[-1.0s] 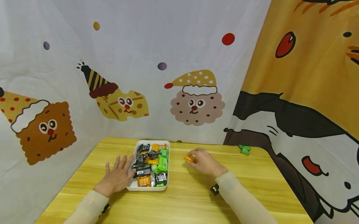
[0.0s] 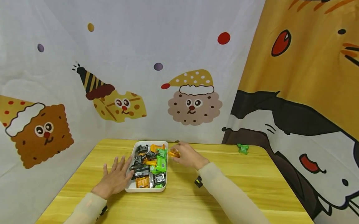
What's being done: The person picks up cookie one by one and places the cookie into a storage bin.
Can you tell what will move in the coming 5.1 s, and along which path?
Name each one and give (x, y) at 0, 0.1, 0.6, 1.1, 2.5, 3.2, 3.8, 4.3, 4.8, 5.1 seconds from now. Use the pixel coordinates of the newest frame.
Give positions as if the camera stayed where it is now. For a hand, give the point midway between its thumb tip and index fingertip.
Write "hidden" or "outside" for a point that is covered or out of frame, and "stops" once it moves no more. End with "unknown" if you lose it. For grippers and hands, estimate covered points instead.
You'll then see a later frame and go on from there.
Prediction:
orange wrapped cookie: (174, 154) (172, 153) (161, 152) (153, 153) stops
right hand: (171, 155) (169, 155) (158, 154) (151, 155) (174, 157) (201, 154) (218, 152) (231, 151) (238, 152) (240, 152)

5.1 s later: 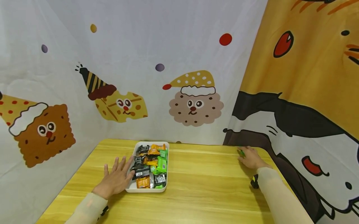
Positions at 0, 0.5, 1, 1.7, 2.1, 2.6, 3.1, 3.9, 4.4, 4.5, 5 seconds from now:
green wrapped cookie: (242, 152) (243, 154) (244, 155) (243, 156) (242, 158) (237, 159) (228, 160) (210, 161) (200, 163) (197, 163) (186, 164)
right hand: (241, 153) (244, 154) (245, 156) (244, 157) (242, 158) (235, 160) (225, 160) (207, 161) (197, 164) (195, 164) (183, 165)

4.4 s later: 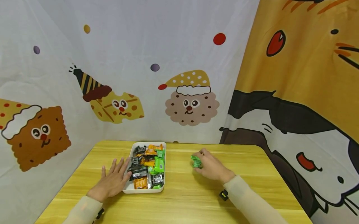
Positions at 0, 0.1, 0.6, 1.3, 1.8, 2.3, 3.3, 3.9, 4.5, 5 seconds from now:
green wrapped cookie: (196, 162) (194, 162) (183, 163) (168, 165) (154, 171) (146, 173) (139, 178) (137, 180) stops
right hand: (194, 163) (192, 163) (180, 164) (165, 166) (152, 172) (143, 176) (136, 179) (137, 180) (141, 178) (149, 176)

